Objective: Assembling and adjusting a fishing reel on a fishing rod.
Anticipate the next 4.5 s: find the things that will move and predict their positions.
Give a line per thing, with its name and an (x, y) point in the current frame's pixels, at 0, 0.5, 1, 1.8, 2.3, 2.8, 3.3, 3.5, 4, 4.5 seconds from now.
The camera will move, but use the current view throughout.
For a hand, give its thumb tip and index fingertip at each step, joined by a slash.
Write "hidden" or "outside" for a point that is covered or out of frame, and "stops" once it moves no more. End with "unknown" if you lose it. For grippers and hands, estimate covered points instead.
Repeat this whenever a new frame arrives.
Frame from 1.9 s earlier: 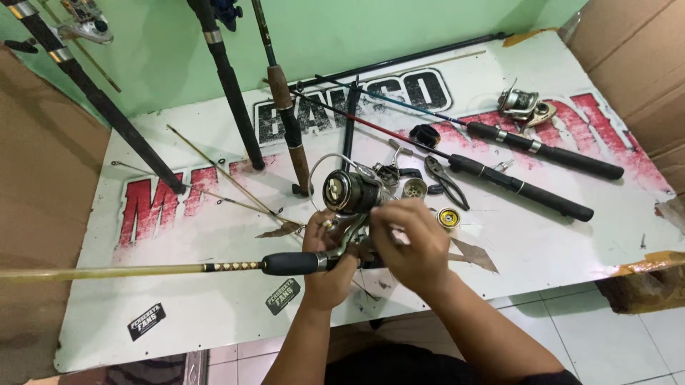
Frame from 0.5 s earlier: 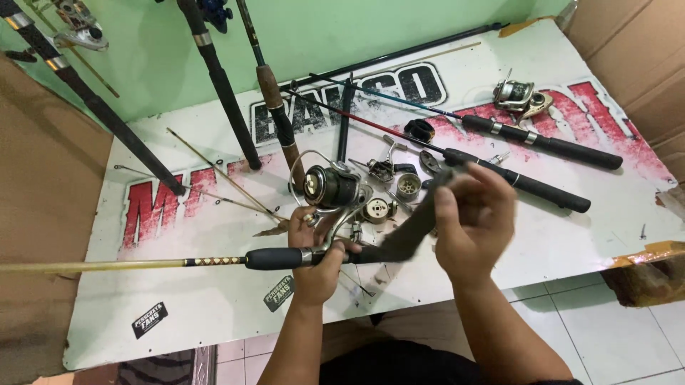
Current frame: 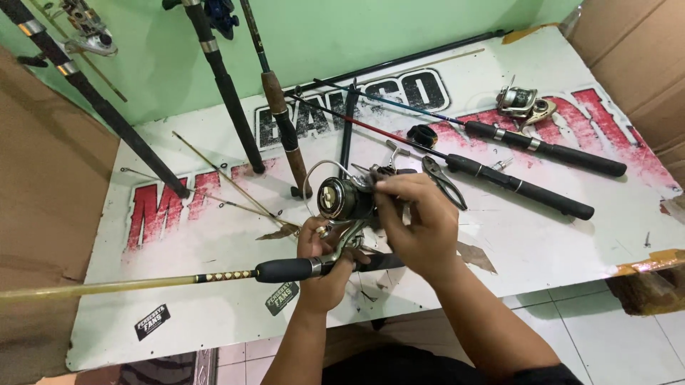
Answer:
dark grey cloth: (387, 212) (379, 224) (381, 222) (369, 224) (367, 219) (374, 216) (376, 218) stops
left hand: (343, 248)/(330, 223) (347, 252)/(332, 226) (351, 251)/(329, 222) (340, 251)/(314, 221) (336, 255)/(313, 212) (336, 255)/(313, 216) stops
right hand: (379, 191)/(378, 186) (378, 195)/(379, 197) (370, 200)/(368, 197) (364, 207)/(360, 195) (365, 199)/(359, 186) (376, 195)/(364, 185) (372, 196)/(360, 185) (374, 199)/(361, 187) (380, 194)/(365, 187) (377, 200)/(363, 190)

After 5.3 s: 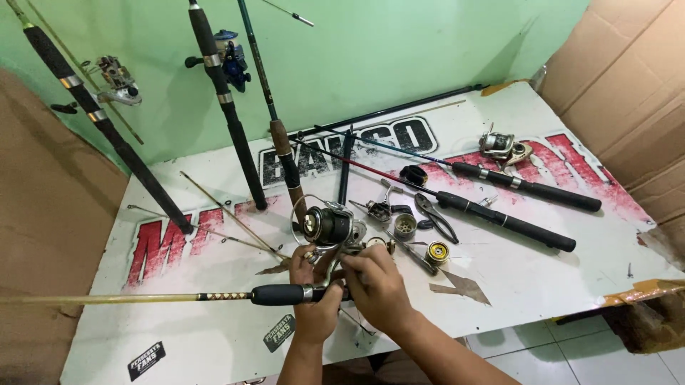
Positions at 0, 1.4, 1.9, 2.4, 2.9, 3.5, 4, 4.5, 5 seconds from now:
yellow fishing rod with black grip and silver spinning reel: (281, 294) (285, 291) (288, 288) (287, 285) (284, 288) (278, 290) (267, 285) (256, 260) (283, 258)
left hand: (336, 289)/(317, 246) (350, 284)/(320, 243) (349, 283)/(323, 239) (346, 282)/(318, 238) (344, 284)/(316, 237) (341, 279)/(314, 244) (331, 280)/(296, 245) (312, 253)/(292, 227) (336, 254)/(322, 226)
right hand: (345, 266)/(345, 261) (340, 279)/(330, 275) (340, 270)/(333, 269) (352, 265)/(339, 257) (341, 263)/(335, 263) (351, 260)/(342, 253) (400, 229)/(397, 227) (389, 231)/(387, 223) (370, 230)/(368, 219)

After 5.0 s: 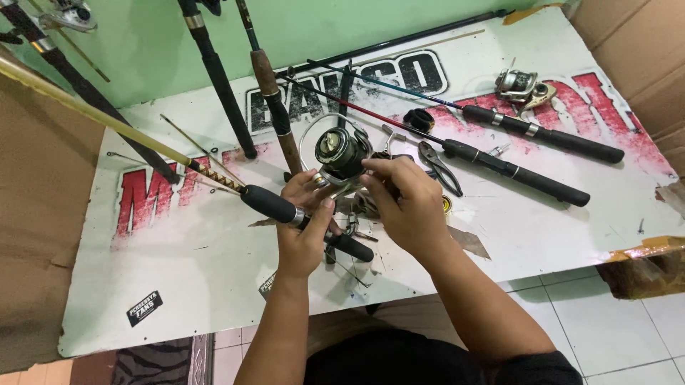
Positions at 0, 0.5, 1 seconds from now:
right hand: (364, 176)/(362, 163) (366, 197)/(362, 203) (323, 184)/(320, 179)

